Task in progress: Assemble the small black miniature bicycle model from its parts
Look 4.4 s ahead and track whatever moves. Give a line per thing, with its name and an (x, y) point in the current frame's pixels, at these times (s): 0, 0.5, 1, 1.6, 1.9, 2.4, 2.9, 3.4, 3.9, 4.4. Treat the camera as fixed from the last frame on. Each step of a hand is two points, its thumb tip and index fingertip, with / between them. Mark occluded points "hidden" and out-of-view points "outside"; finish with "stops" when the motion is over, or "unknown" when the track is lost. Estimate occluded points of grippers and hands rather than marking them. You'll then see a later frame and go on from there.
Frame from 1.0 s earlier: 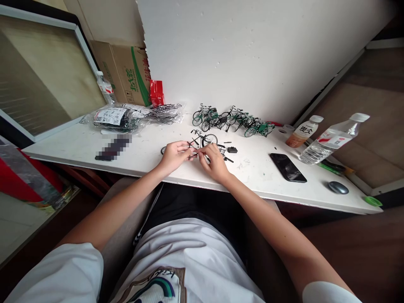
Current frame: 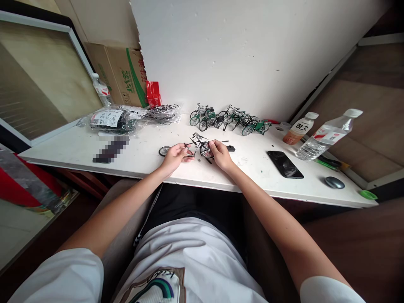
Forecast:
black miniature bicycle frame with front wheel: (199, 146) (198, 146) (196, 152) (192, 148) stops
left hand: (191, 146)/(189, 147) (195, 152)/(193, 151) (197, 156)/(194, 154) (197, 159)/(192, 152) (195, 154)/(188, 147) (198, 158)/(199, 154) (197, 159)/(198, 151) (195, 161)/(198, 151) (196, 160)/(197, 146) (197, 162)/(197, 145)
right hand: (210, 140)/(209, 148) (208, 143)/(208, 151) (205, 147)/(207, 155) (201, 153)/(200, 147) (200, 152)/(203, 148) (199, 156)/(199, 152) (197, 156)/(195, 155) stops

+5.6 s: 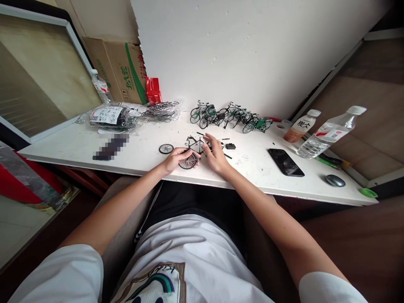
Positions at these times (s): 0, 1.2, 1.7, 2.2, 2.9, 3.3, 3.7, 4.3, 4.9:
black miniature bicycle frame with front wheel: (191, 153) (204, 142) (202, 145) (201, 146) (202, 142) (191, 144) (182, 142) (181, 142) (179, 141)
right hand: (204, 143)/(202, 139) (221, 133)/(212, 139) (219, 134)/(210, 141) (218, 134)/(210, 141) (219, 133)/(211, 140) (210, 135)/(207, 140) (210, 135)/(210, 141) (224, 132)/(225, 136) (199, 159)/(198, 158)

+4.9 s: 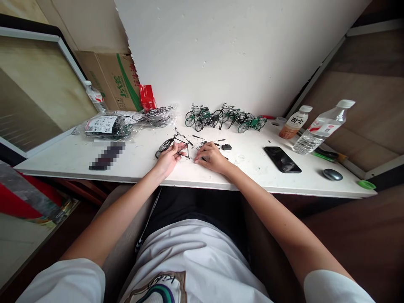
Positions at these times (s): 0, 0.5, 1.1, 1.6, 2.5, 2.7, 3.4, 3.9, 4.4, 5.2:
black miniature bicycle frame with front wheel: (174, 146) (172, 145) (173, 146) (174, 146) (178, 147) (177, 147) (177, 145) (176, 145) (175, 144) (181, 151)
small black bicycle fitting: hidden hidden hidden hidden (203, 145) (199, 145) (193, 149) (192, 150) (193, 150) hidden
left hand: (180, 142)/(183, 145) (185, 148)/(183, 146) (185, 146)/(183, 148) (188, 147)/(184, 150) (192, 151)/(188, 150) (192, 150)/(189, 150) (190, 149)/(188, 150) (191, 150)/(187, 150) (190, 151)/(186, 153) (190, 161)/(191, 163)
right hand: (195, 162)/(194, 161) (209, 146)/(203, 142) (213, 151)/(206, 142) (210, 149)/(205, 148) (203, 144)/(203, 147) (200, 143)/(199, 146) (196, 150)/(193, 149) (195, 153)/(194, 149) (196, 154)/(195, 150) (199, 168)/(196, 150)

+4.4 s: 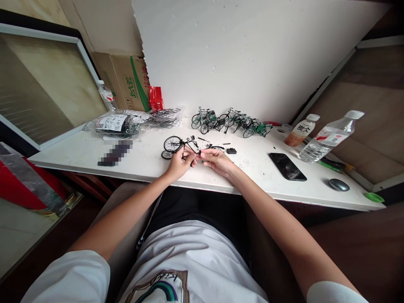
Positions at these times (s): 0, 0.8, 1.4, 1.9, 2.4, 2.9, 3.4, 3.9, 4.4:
black miniature bicycle frame with front wheel: (182, 146) (188, 153) (192, 155) (192, 159) (187, 149) (196, 143) (196, 156) (207, 155) (183, 138)
left hand: (197, 153)/(192, 155) (195, 162)/(196, 164) (196, 165)/(197, 168) (198, 166)/(200, 171) (202, 160)/(200, 156) (198, 163)/(198, 155) (198, 160)/(200, 163) (203, 159)/(202, 164) (185, 142)/(182, 145)
right hand: (202, 156)/(201, 153) (205, 170)/(202, 152) (205, 171)/(200, 154) (207, 173)/(201, 155) (203, 161)/(203, 154) (207, 151)/(208, 149) (205, 154)/(211, 156) (207, 150)/(206, 149) (224, 141)/(222, 139)

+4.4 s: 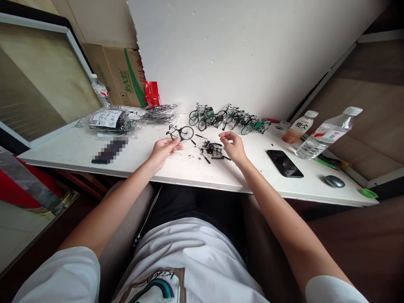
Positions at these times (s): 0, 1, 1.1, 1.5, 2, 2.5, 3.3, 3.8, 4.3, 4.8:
left hand: (182, 139)/(179, 142) (187, 146)/(183, 148) (187, 146)/(183, 147) (188, 147)/(183, 149) (185, 143)/(182, 149) (181, 144)/(182, 147) stops
right hand: (222, 138)/(220, 136) (215, 149)/(213, 148) (215, 149)/(213, 149) (214, 149)/(213, 149) (215, 149)/(213, 149) (216, 148)/(214, 146) (218, 155)/(223, 156) (218, 149)/(221, 150) (218, 153)/(217, 154) (215, 149)/(217, 152)

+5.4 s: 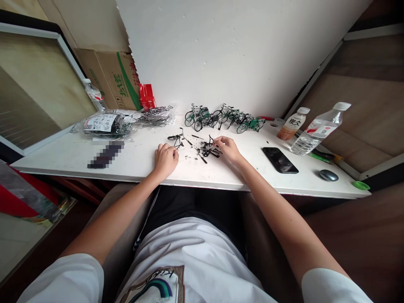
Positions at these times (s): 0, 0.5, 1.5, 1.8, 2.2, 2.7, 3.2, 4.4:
tiny black crank piece: hidden (209, 147) (190, 150) (187, 150) (183, 148) (184, 149) (186, 150) (193, 151)
left hand: (176, 152)/(178, 154) (177, 154)/(179, 151) (191, 151)/(190, 151) (189, 150)/(188, 150) (185, 146)/(185, 147) (186, 147)/(186, 147) (190, 150)/(190, 149) (196, 155)/(195, 151)
right hand: (214, 139)/(214, 145) (209, 143)/(211, 146) (194, 153)/(193, 151) (197, 156)/(198, 156) (193, 156)/(191, 155) (191, 159)/(190, 159) (192, 158)/(193, 159) (193, 148)/(194, 151)

